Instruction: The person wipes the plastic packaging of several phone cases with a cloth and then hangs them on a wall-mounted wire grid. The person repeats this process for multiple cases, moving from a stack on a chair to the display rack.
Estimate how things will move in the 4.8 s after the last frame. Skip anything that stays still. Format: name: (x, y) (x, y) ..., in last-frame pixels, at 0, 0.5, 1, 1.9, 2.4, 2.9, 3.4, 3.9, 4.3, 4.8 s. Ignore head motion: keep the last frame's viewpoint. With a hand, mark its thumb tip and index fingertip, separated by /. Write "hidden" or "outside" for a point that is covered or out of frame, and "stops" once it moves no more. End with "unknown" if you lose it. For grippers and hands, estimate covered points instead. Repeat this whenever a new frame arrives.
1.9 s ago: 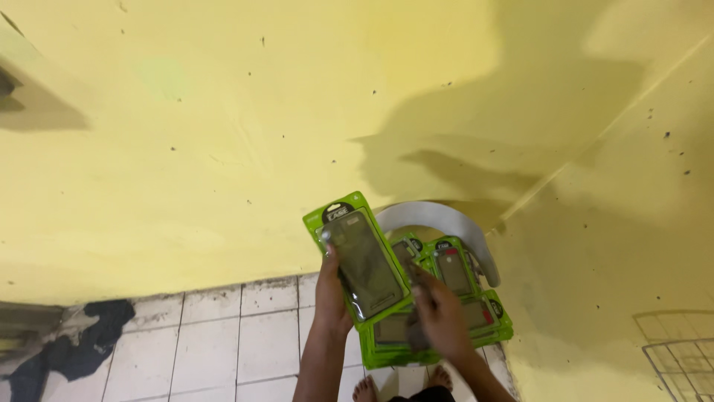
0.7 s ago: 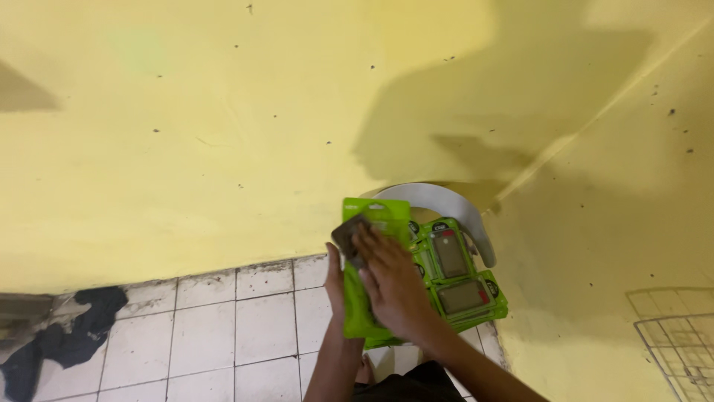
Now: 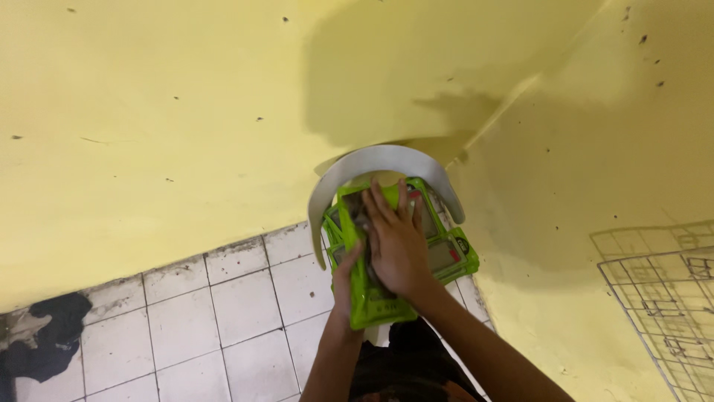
brown cleaning cloth: (359, 218) (408, 249) (379, 244) (406, 243) stops
green-packaged smoky case with small white sticker: (374, 259) (358, 273) (375, 284) outside outside outside outside outside outside outside
left hand: (356, 246)/(377, 227) (316, 267)/(360, 248) (364, 265)/(363, 252) outside outside outside outside outside outside outside
right hand: (371, 227)/(370, 194) (398, 222)/(402, 217) (388, 231)/(390, 220) outside outside outside outside outside outside outside

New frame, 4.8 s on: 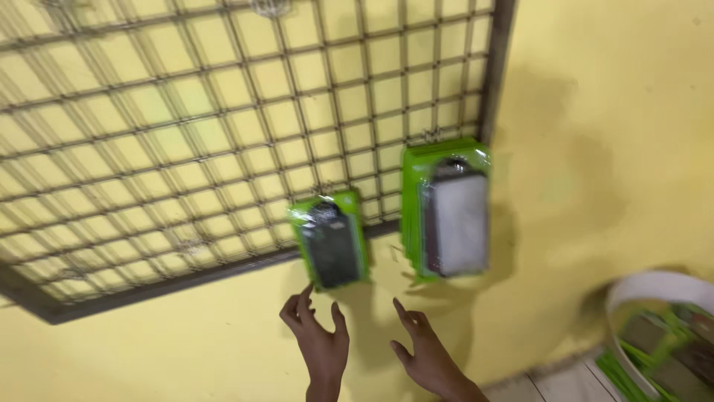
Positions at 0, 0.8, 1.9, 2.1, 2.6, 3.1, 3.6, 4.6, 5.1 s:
brown cleaning cloth: (696, 375) (696, 375) (645, 356) (644, 367) outside outside outside outside outside
green-packaged dark case with lime label: (644, 332) (644, 332) (599, 311) (602, 311) (699, 349) outside outside (709, 321) outside
left hand: (337, 309)/(315, 286) (676, 401)/(669, 391) (609, 341)/(574, 305) (615, 339)/(578, 304) (697, 373)/(703, 353) (713, 345)/outside outside outside/(652, 315) (713, 354)/(693, 338)
right hand: (395, 345)/(399, 300) outside (659, 371)/(649, 340) (663, 375)/(650, 352) outside outside outside outside outside

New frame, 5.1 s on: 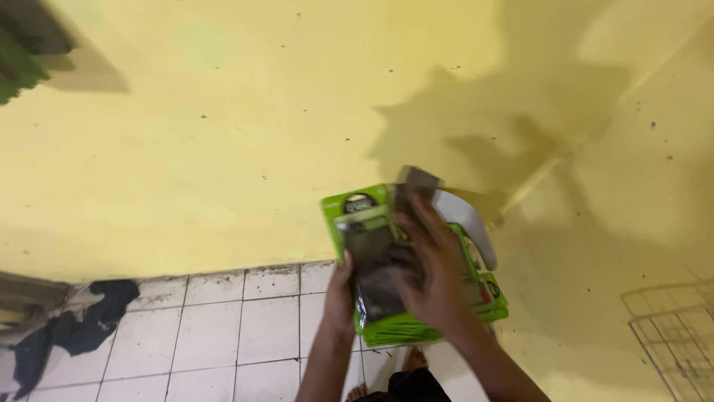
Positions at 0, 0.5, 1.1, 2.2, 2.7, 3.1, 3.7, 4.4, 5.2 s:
brown cleaning cloth: (402, 246) (376, 277) (426, 276) stops
green-packaged dark case with lime label: (366, 262) (361, 254) (383, 303) (315, 352) (148, 374) (84, 296) (12, 122) (89, 49) (101, 73)
left hand: (347, 252)/(362, 241) (338, 238)/(369, 228) (364, 277)/(374, 278) (270, 354)/(293, 336) outside outside outside outside (95, 169)/(94, 175)
right hand: (402, 266)/(409, 223) (380, 318)/(375, 271) (424, 267)/(432, 266) (314, 322)/(314, 331) (118, 364)/(131, 371) (30, 280)/(44, 288) outside (16, 19)/(39, 28) (185, 186)/(190, 195)

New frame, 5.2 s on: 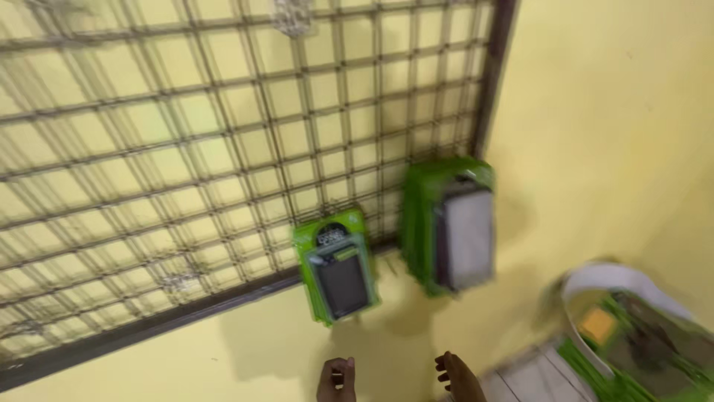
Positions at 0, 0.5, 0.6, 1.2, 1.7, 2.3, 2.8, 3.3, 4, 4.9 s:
brown cleaning cloth: (650, 341) (650, 341) (650, 341) (650, 341) (657, 348) (681, 293) outside outside outside outside
green-packaged gray case with red label: (643, 341) (643, 341) (643, 341) (643, 341) (643, 341) (643, 341) (602, 323) (598, 325) (694, 296) (645, 312)
left hand: (352, 361)/(347, 368) outside outside (680, 389)/(663, 374) (670, 378)/(631, 342) outside (651, 312)/(609, 307) (644, 318)/(606, 306) (710, 276)/(713, 272) (695, 309)/(693, 292)
right hand: (448, 349)/(436, 359) outside outside outside outside/(712, 394) (691, 312)/(677, 318) outside outside outside outside

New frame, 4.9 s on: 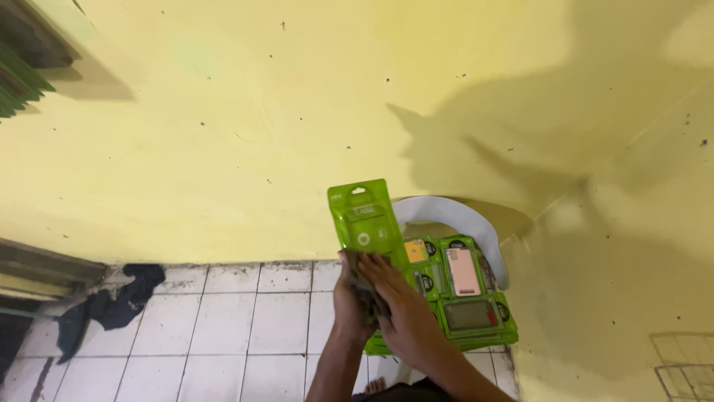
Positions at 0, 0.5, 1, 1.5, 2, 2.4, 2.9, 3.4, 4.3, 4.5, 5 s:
brown cleaning cloth: (364, 285) (377, 285) (430, 239) (383, 300) (374, 273) (352, 325) (460, 296) (434, 285) (436, 300) stops
green-packaged gray case with red label: (370, 246) (377, 246) (379, 279) (383, 283) (398, 294) (384, 259) (391, 295) (402, 317) (250, 385) outside (62, 396)
left hand: (342, 254)/(376, 240) (348, 259)/(385, 245) (350, 277)/(357, 257) (355, 291)/(381, 274) (351, 290)/(389, 272) (345, 271)/(382, 252) (378, 291)/(383, 276) (395, 306)/(392, 296) outside outside outside
right hand: (381, 306)/(363, 261) (393, 309)/(383, 255) (426, 228)/(420, 227) (397, 349)/(387, 293) (385, 299)/(381, 258) (374, 351)/(356, 308) (452, 280)/(456, 272) (429, 287)/(439, 269) (245, 382)/(262, 395) outside (17, 388)/(49, 394)

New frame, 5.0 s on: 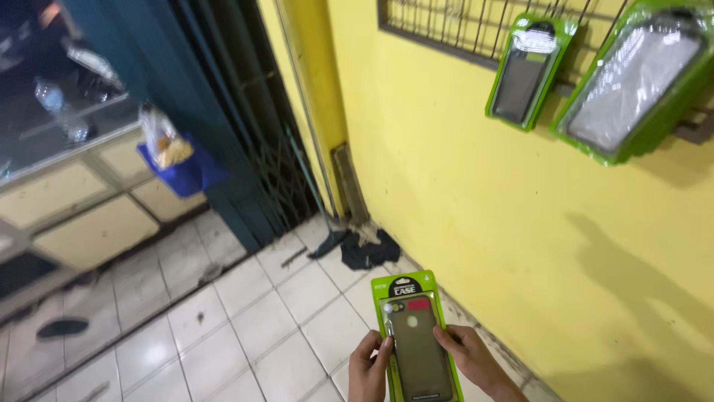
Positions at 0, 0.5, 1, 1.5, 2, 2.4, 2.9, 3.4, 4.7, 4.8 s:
green-packaged gray case with red label: (416, 342) (456, 202) (580, 172) (614, 141) (607, 146) (610, 149) hidden hidden hidden hidden
left hand: (389, 334)/(387, 346) (436, 180)/(435, 183) (540, 141)/(553, 99) (581, 113)/(594, 72) (552, 150)/(547, 129) (560, 275)/(555, 264) outside outside outside outside
right hand: (435, 325)/(434, 344) (467, 203)/(467, 200) (576, 174)/(590, 168) (613, 141)/(629, 132) (584, 172)/(585, 183) (595, 307)/(574, 310) outside outside outside outside

